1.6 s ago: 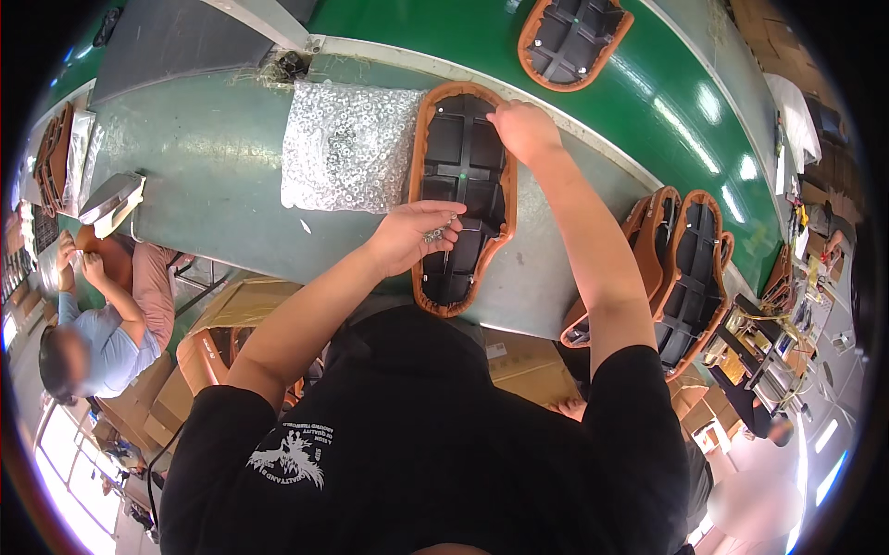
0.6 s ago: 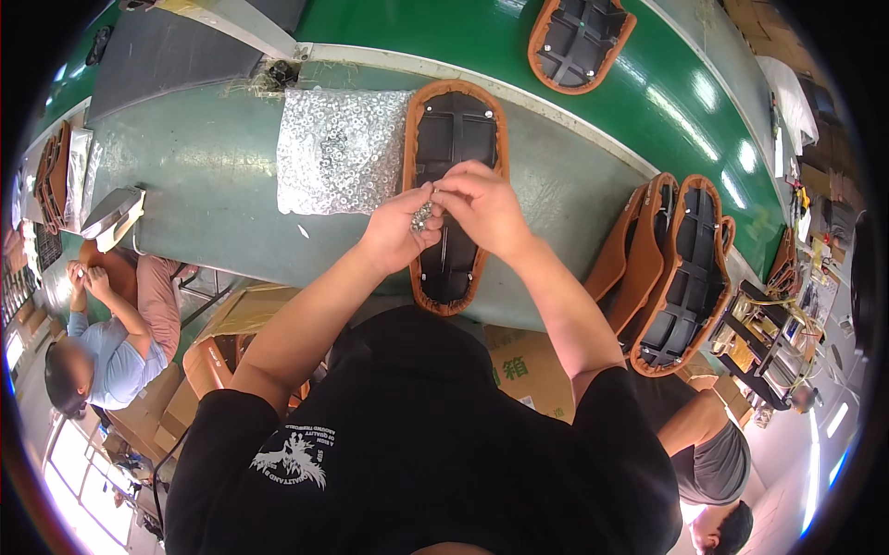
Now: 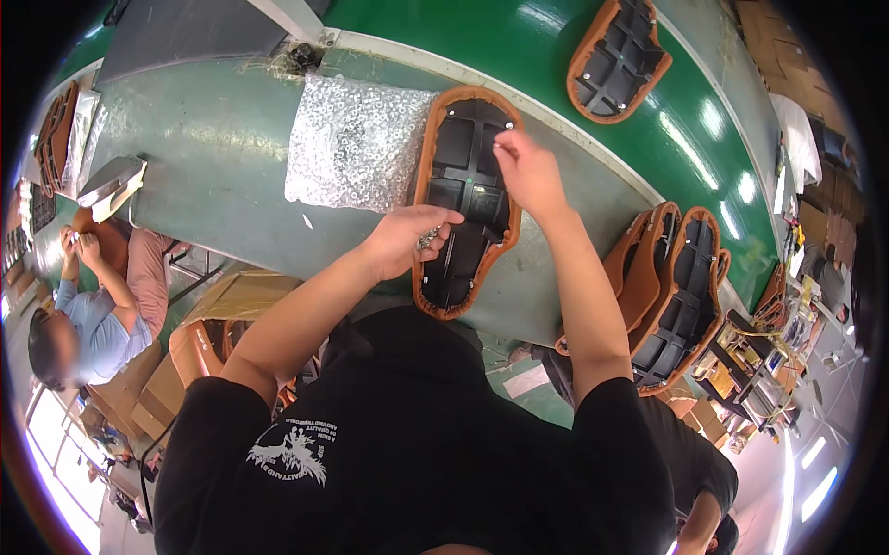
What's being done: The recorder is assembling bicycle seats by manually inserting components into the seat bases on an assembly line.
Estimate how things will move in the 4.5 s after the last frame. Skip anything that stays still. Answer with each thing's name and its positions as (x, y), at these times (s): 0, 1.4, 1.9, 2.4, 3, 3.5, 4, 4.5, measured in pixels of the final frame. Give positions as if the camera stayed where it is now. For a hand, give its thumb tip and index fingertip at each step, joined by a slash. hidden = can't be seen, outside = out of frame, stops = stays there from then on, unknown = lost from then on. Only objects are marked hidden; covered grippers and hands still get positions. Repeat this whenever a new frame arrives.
handful of small metal screws: (426, 240) (414, 271) (426, 324) (417, 321) (406, 318) (408, 312) (401, 309) (384, 306)
left hand: (443, 215)/(456, 223) (430, 246)/(431, 257) (443, 308)/(450, 313) (420, 305)/(428, 303) (416, 302)/(424, 299) (419, 293)/(422, 300) (410, 288)/(410, 298) (388, 278)/(394, 295)
right hand: (495, 150)/(500, 146) (452, 209)/(444, 197) (461, 311)/(463, 310) (472, 285)/(472, 280) (471, 291)/(479, 285) (421, 315)/(423, 302) (419, 310)/(419, 304) (430, 282)/(430, 278)

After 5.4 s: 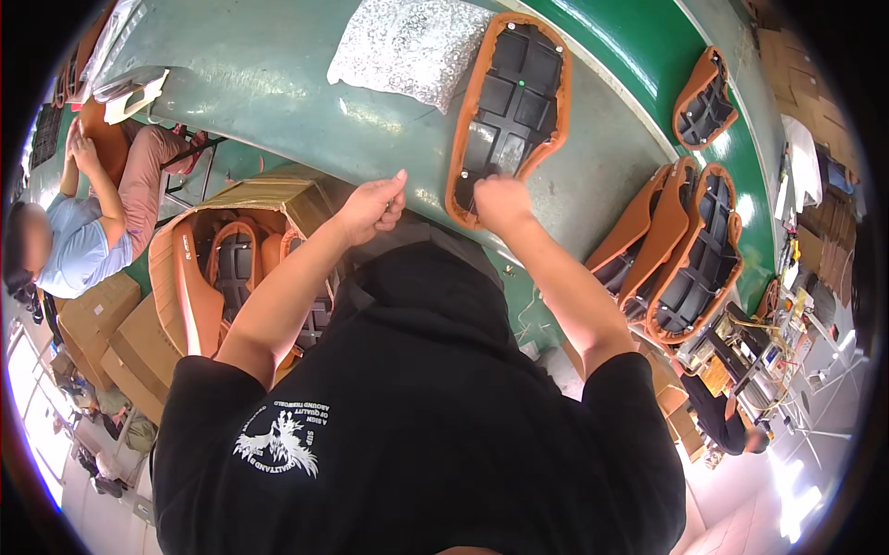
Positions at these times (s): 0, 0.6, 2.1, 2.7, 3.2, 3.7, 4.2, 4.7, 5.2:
brown seat with black base: (511, 118) (512, 99) (694, 68) stops
brown seat with black base: (233, 271) (233, 271) (233, 271) (233, 271) (235, 314) (202, 335) (377, 85) (568, 137) (584, 143)
brown seat with black base: (308, 294) (308, 294) (303, 324) (302, 316) (306, 316) (306, 305) (317, 290) (307, 295) (289, 300)
left hand: (401, 172)/(394, 201) (326, 181)/(344, 200) (284, 336)/(290, 333) (311, 327)/(318, 330) (282, 312)/(292, 304) (276, 300)/(285, 297) (288, 309)/(290, 308) (283, 329)/(281, 329) (235, 335)/(234, 340)
right hand: (476, 197)/(483, 187) (523, 135)/(522, 134) (304, 274)/(305, 266) (283, 279)/(267, 275) (261, 291)/(264, 286) (232, 314)/(227, 300) (402, 154)/(409, 140) (523, 134)/(559, 118) (348, 310)/(338, 228)

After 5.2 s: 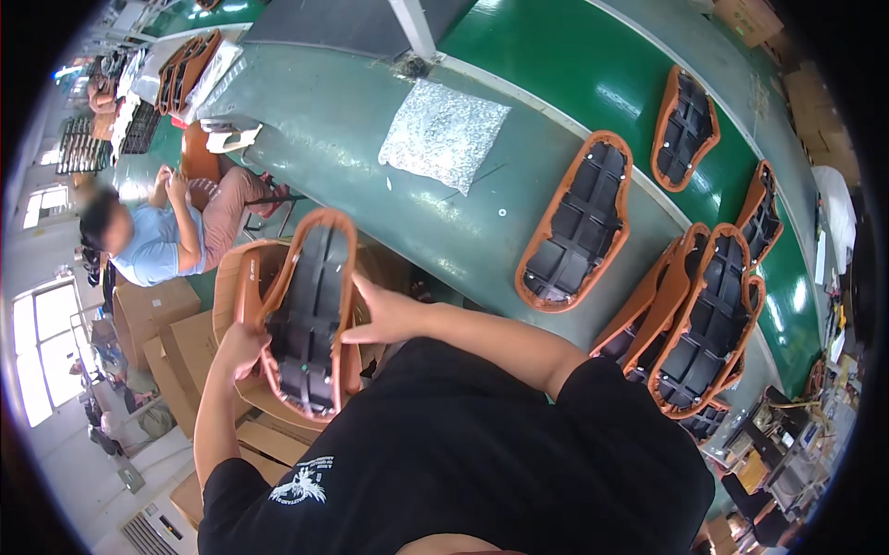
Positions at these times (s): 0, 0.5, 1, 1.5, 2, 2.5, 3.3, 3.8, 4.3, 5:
brown seat with black base: (311, 316) (491, 179) (510, 181) stops
handful of small metal screws: hidden hidden hidden hidden hidden hidden hidden (463, 230) (464, 218) (459, 212)
left hand: (266, 338)/(264, 342) (447, 173)/(437, 180) (405, 141)/(409, 142) (408, 137)/(406, 140) (373, 134)/(376, 134) (371, 155)/(382, 150) (482, 197)/(495, 207) (478, 211)/(485, 220) (474, 202)/(485, 208) (471, 199)/(481, 201)
right hand: (351, 331)/(358, 272) (520, 194)/(535, 161) (427, 167)/(431, 156) (426, 156)/(428, 155) (401, 153)/(402, 155) (406, 153)/(408, 146) (474, 225)/(476, 219) (512, 125)/(511, 124) (503, 136)/(504, 138) (497, 132)/(498, 134)

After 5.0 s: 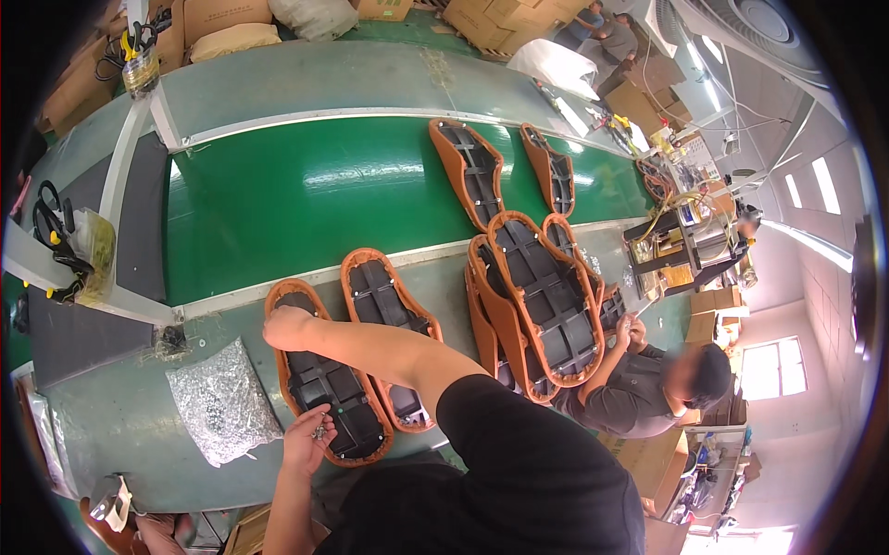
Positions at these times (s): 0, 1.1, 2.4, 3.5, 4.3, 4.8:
handful of small metal screws: (320, 432) (320, 421) (329, 425) (361, 464) (341, 477) (344, 479)
left hand: (316, 415)/(323, 407) (308, 398)/(317, 402) (325, 407)/(333, 399) (359, 450)/(368, 445) (338, 462)/(344, 455) (343, 460)/(347, 458)
right hand: (278, 337)/(280, 335) (319, 404)/(314, 399) (318, 314)/(321, 310) (380, 430)/(375, 426) (388, 438)/(386, 435) (386, 442)/(384, 437)

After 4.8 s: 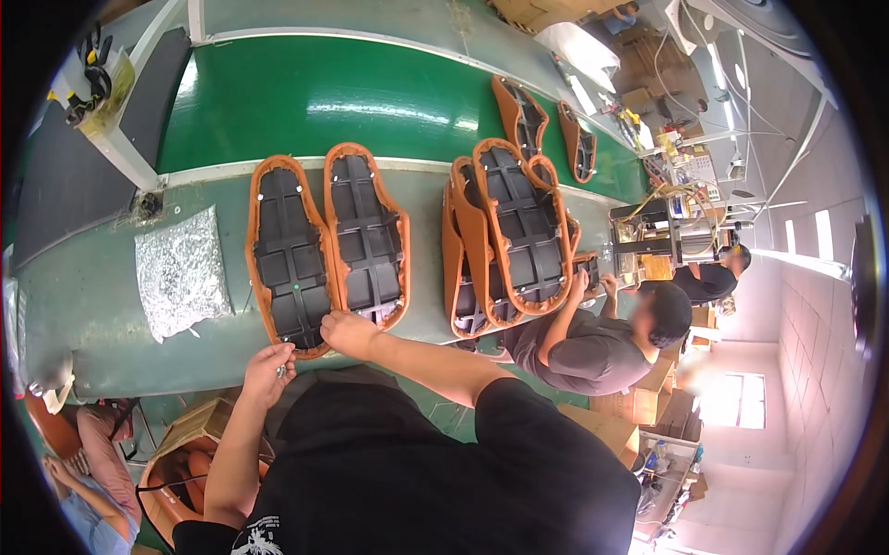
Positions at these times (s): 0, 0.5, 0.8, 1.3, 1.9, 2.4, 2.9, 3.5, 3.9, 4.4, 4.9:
left hand: (285, 347)/(290, 348) (280, 346)/(286, 345) (282, 346)/(286, 349) (280, 344)/(282, 350) (279, 346)/(281, 352) (281, 345)/(281, 351) (280, 346)/(281, 350) (276, 344)/(280, 348) (289, 345)/(287, 355) (284, 371)/(293, 367) (278, 359)/(282, 361)
right hand: (333, 339)/(332, 334) (332, 335)/(332, 329) (332, 337)/(330, 330) (330, 334)/(332, 329) (330, 332)/(332, 327) (327, 332)/(329, 325) (328, 339)/(328, 335) (324, 339)/(329, 334) (296, 360)/(296, 350) (301, 348)/(300, 347) (291, 354)/(291, 344)

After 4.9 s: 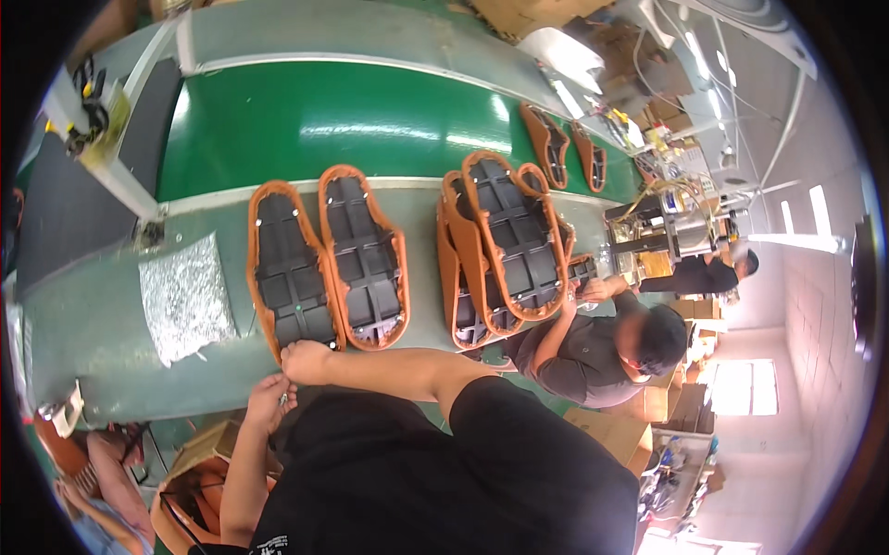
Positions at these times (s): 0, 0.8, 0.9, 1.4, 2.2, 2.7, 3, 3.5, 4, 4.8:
handful of small metal screws: (283, 400) (269, 374) (271, 371) (294, 311) hidden hidden hidden hidden hidden hidden
left hand: (283, 378)/(288, 380) (255, 354)/(267, 355) (258, 351)/(271, 351) (288, 292)/(300, 288) (299, 297)/(309, 306) (280, 308)/(291, 316) (138, 357)/(150, 347) unknown
right hand: (296, 373)/(296, 364) (296, 373)/(293, 365) (294, 376)/(289, 367) (305, 281)/(302, 278) (335, 197)/(333, 197) (320, 195)/(338, 195) (356, 206)/(360, 205) (409, 386)/(409, 384) (440, 428)/(440, 428) (423, 431)/(423, 435)

